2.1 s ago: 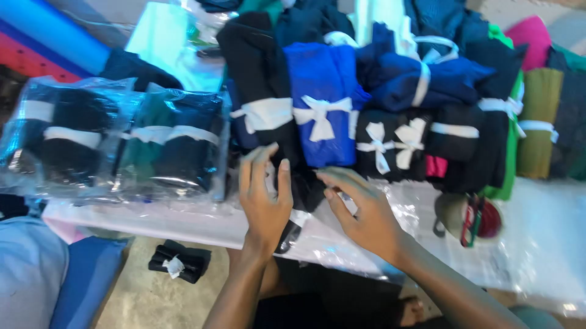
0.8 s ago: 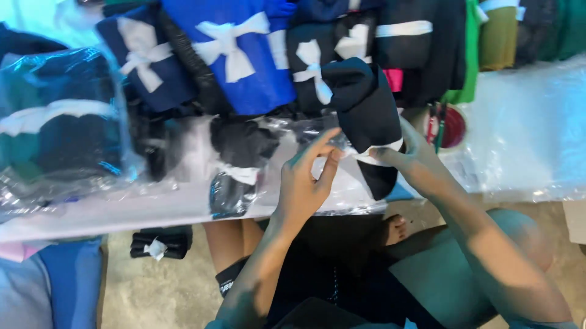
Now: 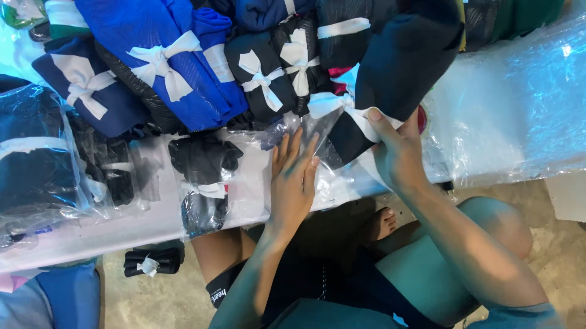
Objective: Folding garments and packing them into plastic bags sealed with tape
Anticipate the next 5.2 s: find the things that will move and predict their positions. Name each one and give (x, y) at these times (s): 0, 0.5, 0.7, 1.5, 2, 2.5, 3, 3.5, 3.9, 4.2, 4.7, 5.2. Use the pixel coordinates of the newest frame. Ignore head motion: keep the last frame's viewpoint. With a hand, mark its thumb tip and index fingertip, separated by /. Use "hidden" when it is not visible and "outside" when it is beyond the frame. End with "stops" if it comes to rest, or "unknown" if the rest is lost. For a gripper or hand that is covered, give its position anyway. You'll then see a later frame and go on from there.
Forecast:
black fabric bundle with white tie: (389, 84) (339, 125) (342, 106) (332, 128) (319, 142) (270, 170) (276, 161) (257, 170) (251, 169) (245, 166) (270, 160) (256, 163)
clear plastic bag with black garment: (249, 178) (249, 178) (249, 174) (251, 176) (255, 174) (264, 177) (269, 169) (268, 168) (267, 167) (260, 169) (283, 165) (280, 166)
left hand: (317, 160)/(317, 134) (300, 159)/(305, 144) (322, 162)/(308, 136) (297, 137)/(294, 135) (296, 132)/(296, 135) (340, 151)/(337, 144) (282, 151)/(275, 127) (234, 144)/(224, 130) (253, 151)/(236, 128) (258, 152)/(240, 130) (282, 151)/(252, 131) (282, 154)/(264, 133)
right hand: (369, 116)/(395, 81) (338, 130)/(331, 118) (343, 120)/(341, 106) (322, 145)/(326, 121) (322, 146)/(330, 126) (315, 151)/(316, 156) (338, 163)/(296, 144) (275, 138)/(278, 140) (294, 154)/(265, 147) (253, 164)/(263, 163) (305, 179)/(291, 158) (326, 147)/(293, 174)

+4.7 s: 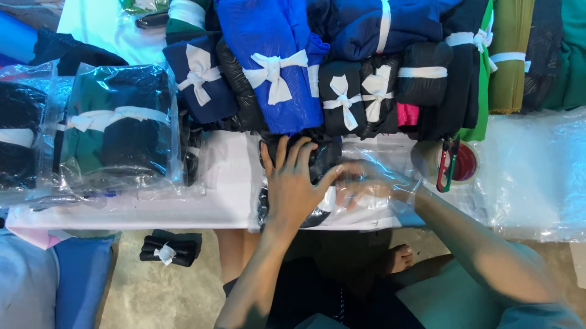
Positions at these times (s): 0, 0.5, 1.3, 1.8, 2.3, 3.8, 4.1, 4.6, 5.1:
black fabric bundle with white tie: (319, 174) (316, 174) (310, 177) (314, 181) (314, 181) (314, 181) (318, 191) (329, 191) (339, 165)
clear plastic bag with black garment: (330, 181) (333, 181) (333, 178) (333, 176) (341, 179) (332, 183) (332, 186) (344, 178) (366, 123)
left hand: (339, 168)/(315, 144) (340, 170)/(326, 148) (337, 181)/(324, 146) (334, 173)/(323, 147) (322, 162)/(319, 142) (328, 153)/(308, 138) (330, 158)/(309, 148) (330, 155)/(313, 142) (303, 138)/(292, 139)
right hand: (346, 199)/(333, 176) (382, 172)/(339, 191) (336, 159)/(322, 146) (399, 155)/(385, 156) (422, 182)/(408, 187) (361, 188)/(352, 170) (360, 187)/(351, 170) (375, 169)/(372, 146) (384, 170)/(434, 118)

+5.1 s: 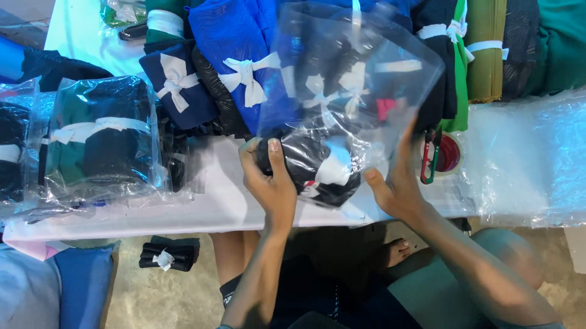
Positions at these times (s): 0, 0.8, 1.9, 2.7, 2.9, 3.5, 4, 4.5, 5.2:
black fabric bundle with white tie: (313, 163) (338, 156) (333, 152) (329, 150) (329, 150) (328, 152) (331, 153) (333, 158) (329, 173)
clear plastic bag with black garment: (339, 119) (354, 109) (345, 110) (329, 168) (329, 168) (329, 166) (331, 164) (333, 166) (328, 172)
left hand: (275, 137)/(267, 139) (317, 144)/(311, 135) (299, 140)/(302, 124) (266, 138)/(290, 131) (247, 129)/(292, 120) (324, 158)/(287, 131) (325, 170)/(291, 137) (313, 171)/(295, 147) (281, 146)/(286, 155)
right hand: (360, 166)/(407, 111) (393, 119)/(374, 130) (384, 134)/(371, 117) (380, 135)/(388, 159) (380, 134)/(386, 159) (399, 135)/(387, 110) (355, 185)/(361, 152) (356, 177)/(376, 119) (357, 190)/(350, 151)

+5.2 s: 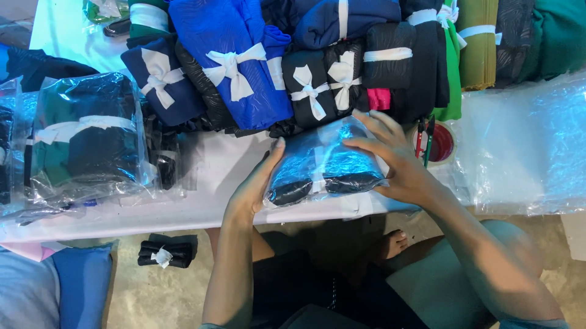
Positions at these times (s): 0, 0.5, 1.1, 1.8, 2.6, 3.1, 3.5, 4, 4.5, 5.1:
black fabric bundle with white tie: (323, 166) (334, 147) (333, 160) (328, 165) (326, 163) (326, 165) (326, 169) (326, 170) (325, 168) (324, 162)
clear plastic bag with black garment: (323, 164) (334, 143) (333, 158) (328, 163) (326, 162) (326, 164) (326, 168) (326, 169) (325, 166) (325, 157)
left hand: (275, 140)/(281, 149) (274, 176)/(270, 129) (313, 172)/(298, 140) (319, 169)/(311, 139) (305, 146)/(305, 137) (307, 155)/(306, 147) (312, 165)/(310, 155) (310, 164)/(308, 152) (304, 167)/(300, 138) (289, 145)/(287, 145)
right hand: (351, 182)/(344, 143) (363, 165)/(362, 134) (370, 176)/(358, 139) (346, 177)/(340, 155) (342, 158)/(334, 152) (344, 166)/(339, 147) (350, 179)/(343, 156) (345, 170)/(340, 159) (346, 164)/(338, 153) (361, 177)/(364, 113)

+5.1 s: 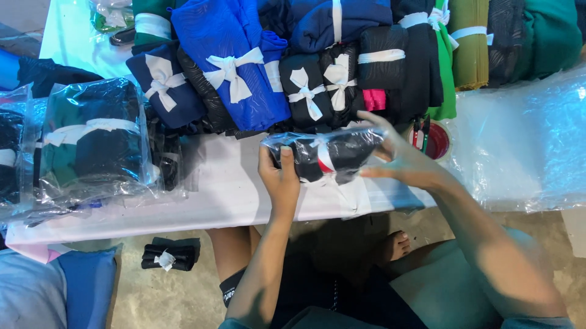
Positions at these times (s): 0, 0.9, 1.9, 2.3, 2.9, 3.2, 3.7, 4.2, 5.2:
black fabric bundle with white tie: (323, 161) (341, 155) (340, 155) (339, 154) (341, 155) (336, 160) (248, 139) (88, 159) (62, 171)
clear plastic bag with black garment: (323, 156) (337, 142) (336, 142) (335, 140) (336, 143) (331, 146) (225, 125) (34, 162) (19, 180)
left hand: (288, 144)/(286, 144) (332, 155)/(309, 149) (317, 152)/(304, 143) (316, 153)/(304, 143) (317, 155)/(304, 144) (309, 159)/(297, 146) (188, 173)/(193, 148) (61, 212)/outside (97, 189)/(5, 233)
right hand: (360, 175)/(362, 113) (362, 122)/(369, 131) (371, 122)/(371, 123) (371, 121)/(371, 126) (370, 126)/(371, 127) (371, 136)/(375, 118) (280, 108)/(282, 62) (63, 101)/(60, 61) (18, 117)/(21, 105)

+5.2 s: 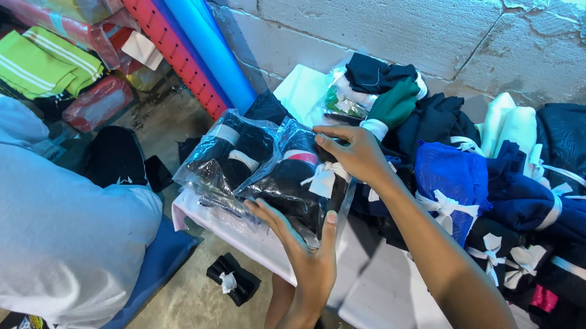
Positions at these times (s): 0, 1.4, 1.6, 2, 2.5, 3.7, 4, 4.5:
black fabric bundle with white tie: (307, 185) (345, 168) (345, 168) (345, 168) hidden hidden hidden hidden
clear plastic bag with black garment: (298, 181) (388, 191) (388, 191) (388, 191) (388, 191) hidden hidden hidden
left hand: (333, 219)/(259, 205) (482, 313)/(482, 302) (503, 323)/(495, 316) (488, 320)/(475, 315) outside outside outside outside
right hand: (318, 140)/(315, 130) (488, 318)/outside (490, 324)/outside (473, 320)/(471, 327) outside outside outside outside

